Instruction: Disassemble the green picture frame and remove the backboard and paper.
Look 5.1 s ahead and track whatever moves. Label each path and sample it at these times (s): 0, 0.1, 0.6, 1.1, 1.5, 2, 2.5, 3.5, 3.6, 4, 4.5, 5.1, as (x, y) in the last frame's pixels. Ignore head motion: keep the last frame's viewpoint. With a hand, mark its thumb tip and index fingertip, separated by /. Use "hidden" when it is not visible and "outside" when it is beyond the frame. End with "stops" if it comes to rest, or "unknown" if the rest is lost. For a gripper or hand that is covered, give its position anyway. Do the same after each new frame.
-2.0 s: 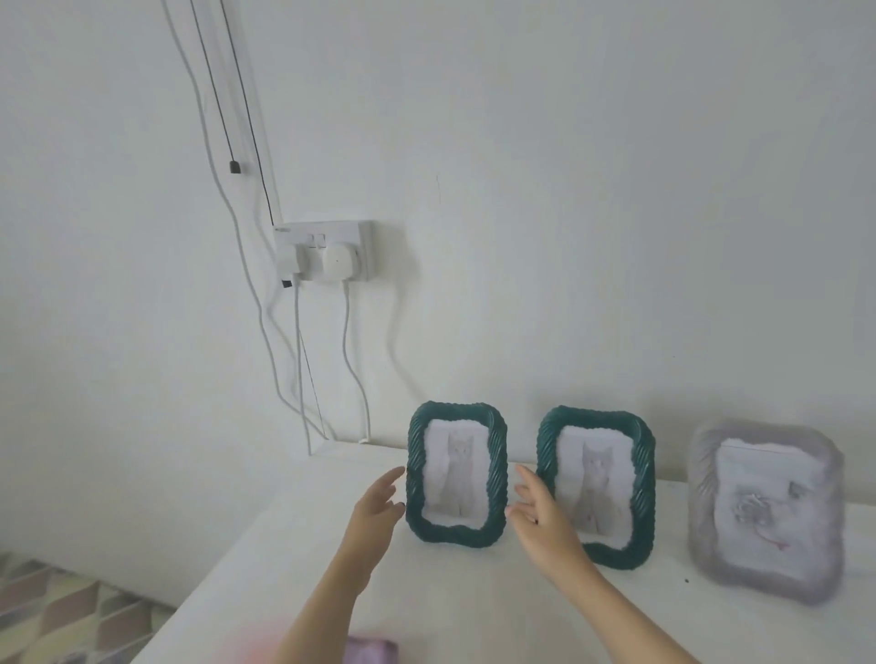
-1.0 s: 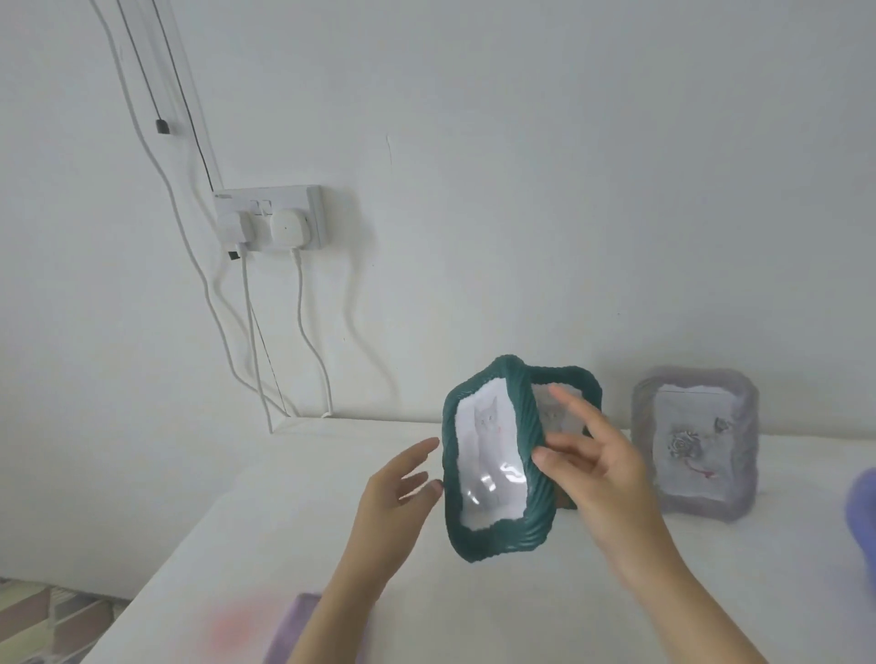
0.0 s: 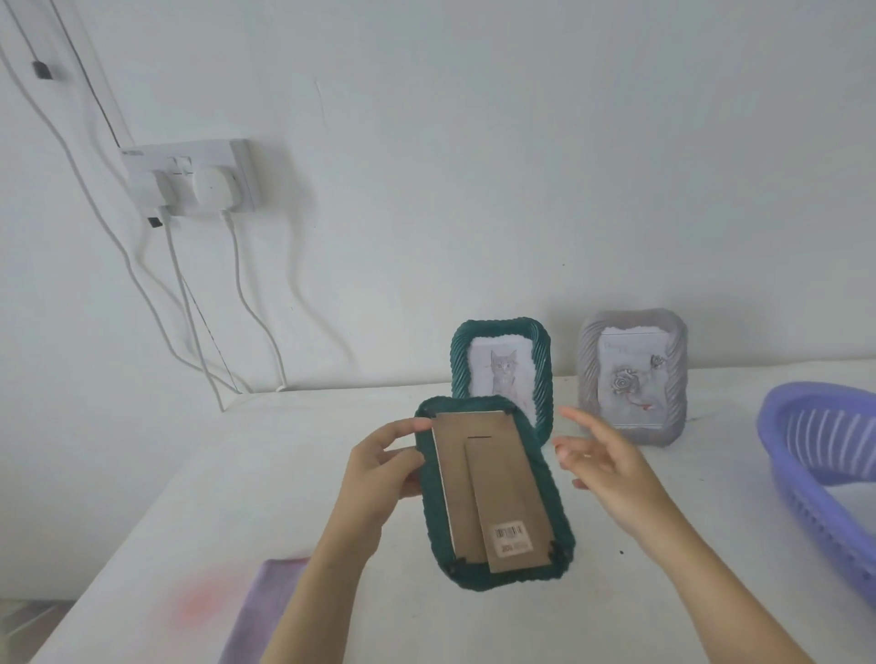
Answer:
green picture frame: (493, 493) (499, 496) (519, 547) (533, 567) (527, 575) stops
brown cardboard backboard: (491, 489) (496, 492) (515, 545) (528, 565) (525, 566) stops
left hand: (415, 461)/(437, 431) (418, 465)/(439, 434) (486, 540)/(463, 478) (496, 546)/(477, 488) (518, 573)/(477, 486) (518, 574)/(473, 483) (523, 573)/(477, 471) outside/(494, 622) (498, 661)/(494, 622) (498, 658)/(502, 632) (493, 655)/outside (536, 640)/(480, 525)
right hand: (554, 447)/(553, 408) (554, 464)/(553, 421) (573, 527)/(560, 475) (579, 533)/(572, 484) (546, 538)/(546, 486) (549, 537)/(542, 477) (537, 527)/(536, 465) outside/(581, 618) outside/(580, 621) outside/(578, 638) outside/(581, 652) (552, 588)/(556, 522)

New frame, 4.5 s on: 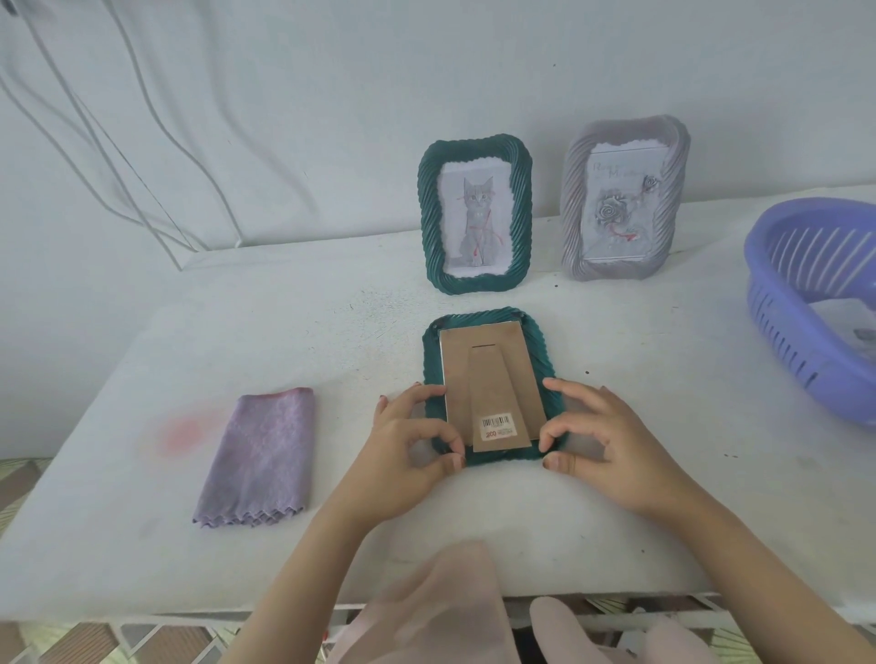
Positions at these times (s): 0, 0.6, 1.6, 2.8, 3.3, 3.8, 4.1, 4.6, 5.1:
brown cardboard backboard: (490, 385) (487, 384) (487, 384) (481, 373) (466, 375) (345, 368) (354, 379) stops
paper with cat drawing: hidden hidden hidden hidden hidden (476, 388) (476, 388) (481, 385) (497, 357)
left hand: (460, 455)/(461, 462) (499, 441)/(448, 352) (495, 442)/(455, 353) (472, 431)/(460, 349) (452, 393)/(449, 342) (326, 375)/(328, 329) (331, 385)/(343, 340) (348, 387)/(351, 352) (413, 378)/(428, 341)
right hand: (537, 463)/(539, 447) (517, 399)/(525, 344) (515, 383)/(528, 326) (521, 388)/(507, 357) (523, 380)/(505, 360) (525, 393)/(513, 371) (523, 387)/(507, 369) (492, 396)/(502, 357) (532, 373)/(526, 348)

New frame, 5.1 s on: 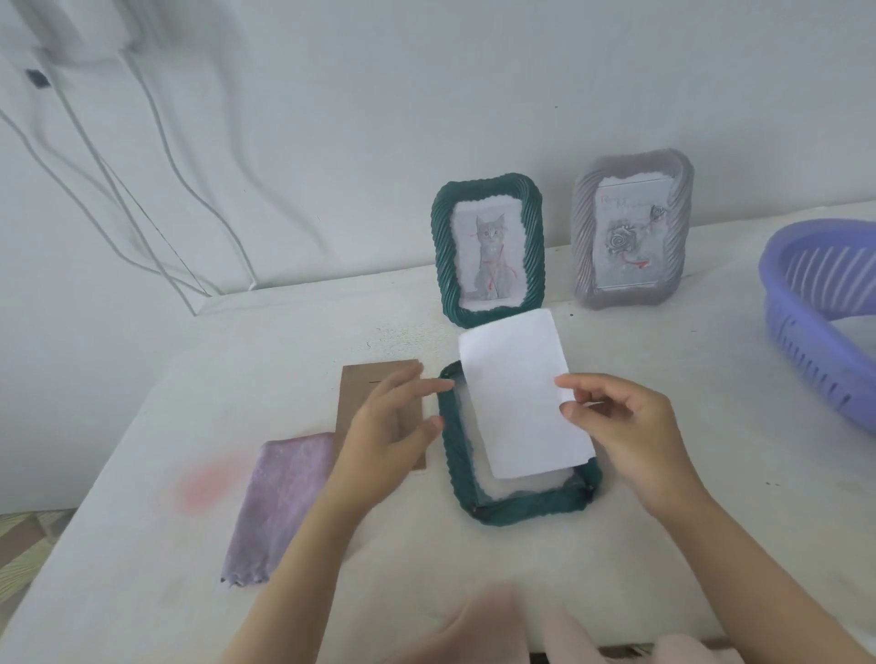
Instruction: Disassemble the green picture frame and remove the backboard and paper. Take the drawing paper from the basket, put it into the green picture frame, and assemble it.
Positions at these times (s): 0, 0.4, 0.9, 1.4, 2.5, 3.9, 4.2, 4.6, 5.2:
paper with cat drawing: (526, 393) (606, 389) (718, 379) (808, 399) (787, 416) stops
paper with rose drawing: (857, 335) (857, 335) (857, 335) hidden outside outside outside outside (593, 398)
purple plastic basket: (827, 318) (827, 318) outside outside (813, 342) stops
left hand: (442, 419)/(457, 382) (547, 405)/(564, 366) (669, 395)/(683, 355) (763, 409)/(765, 378) outside outside outside (791, 340)/(811, 329) (543, 383)/(559, 363)
right hand: (562, 408)/(556, 384) (656, 405)/(653, 376) outside/(859, 363) outside outside outside outside outside (632, 384)/(629, 366)

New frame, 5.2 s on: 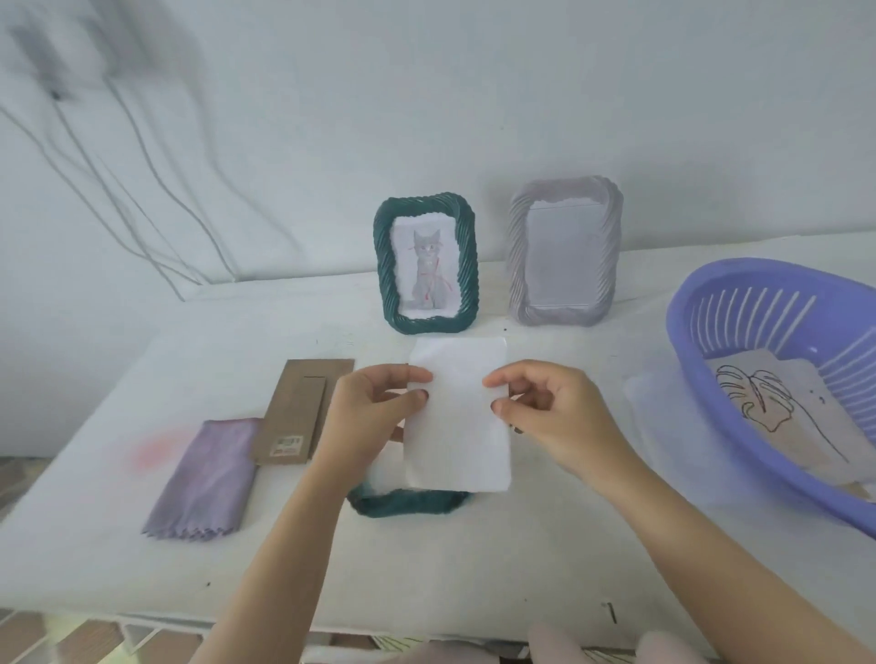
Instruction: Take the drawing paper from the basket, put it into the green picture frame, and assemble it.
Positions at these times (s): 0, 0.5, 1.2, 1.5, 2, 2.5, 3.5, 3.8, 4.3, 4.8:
brown cardboard backboard: (302, 409) (302, 409) (302, 409) (302, 409) (308, 409) (309, 410) (408, 421) (411, 426) stops
paper with rose drawing: (457, 413) (407, 434) (411, 435) (413, 433) (412, 434) (412, 434) (412, 434) hidden hidden hidden
left hand: (421, 395)/(432, 378) (370, 417)/(378, 402) (373, 422)/(379, 396) (375, 423)/(379, 399) (303, 404)/(290, 372) (297, 409)/(301, 377) (393, 423)/(381, 393) (400, 425)/(391, 395) (402, 430)/(395, 396) (400, 434)/(395, 398)
right hand: (496, 404)/(483, 388) (443, 421)/(435, 390) (443, 418)/(439, 386) (445, 420)/(438, 393) (440, 424)/(438, 403) (441, 425)/(437, 402) (441, 415)/(436, 392) (445, 423)/(437, 404) (453, 416)/(445, 402) (455, 417)/(447, 400)

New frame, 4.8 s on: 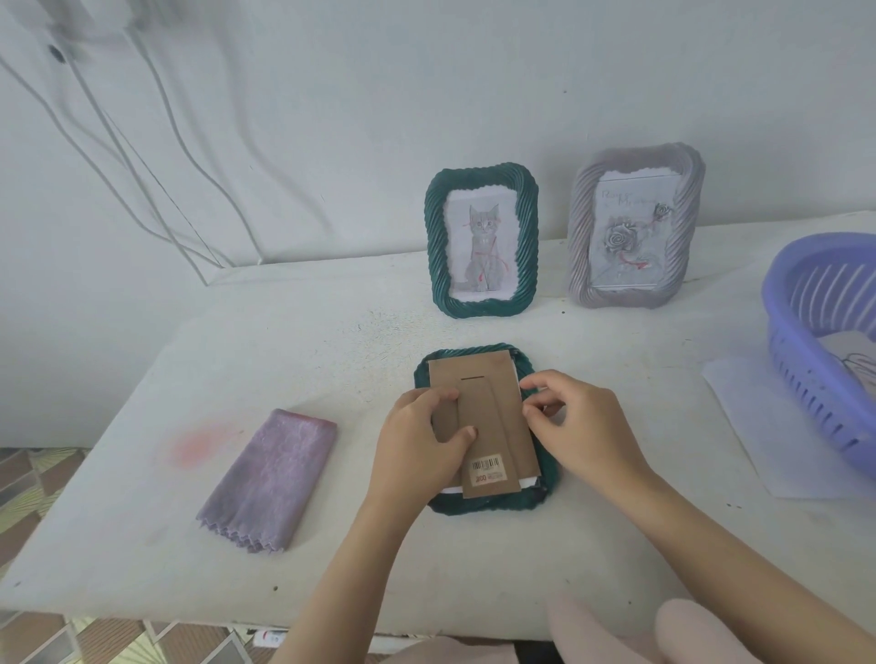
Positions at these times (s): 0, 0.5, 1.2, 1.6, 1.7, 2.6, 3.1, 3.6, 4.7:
left hand: (470, 426)/(459, 387) (470, 422)/(463, 383) (465, 421)/(455, 371) (463, 424)/(452, 379) (464, 423)/(454, 381) (470, 429)/(453, 381) (464, 418)/(450, 391) (452, 403)/(432, 349) (455, 406)/(447, 360)
right hand: (529, 407)/(519, 389) (528, 398)/(521, 375) (523, 403)/(516, 380) (517, 410)/(512, 386) (515, 416)/(513, 392) (514, 420)/(511, 392) (511, 423)/(513, 389) (512, 396)/(522, 338) (511, 391)/(507, 337)

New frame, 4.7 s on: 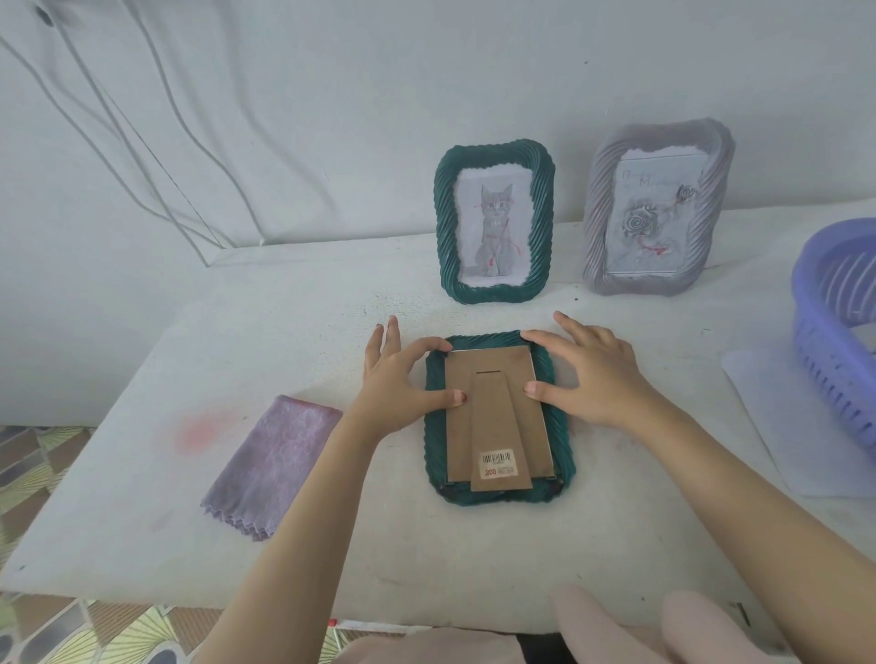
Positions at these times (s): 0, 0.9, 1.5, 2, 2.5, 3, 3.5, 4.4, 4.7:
left hand: (464, 395)/(456, 348) (480, 457)/(489, 402) (467, 495)/(496, 408) (469, 483)/(495, 403) (467, 482)/(497, 396) (459, 488)/(473, 425) (472, 486)/(492, 403) (457, 458)/(486, 399) (478, 448)/(487, 395)
right hand: (522, 381)/(519, 324) (541, 454)/(519, 391) (544, 501)/(516, 434) (539, 491)/(529, 450) (548, 487)/(542, 453) (547, 474)/(546, 444) (544, 481)/(523, 433) (547, 459)/(527, 425) (548, 461)/(522, 405)

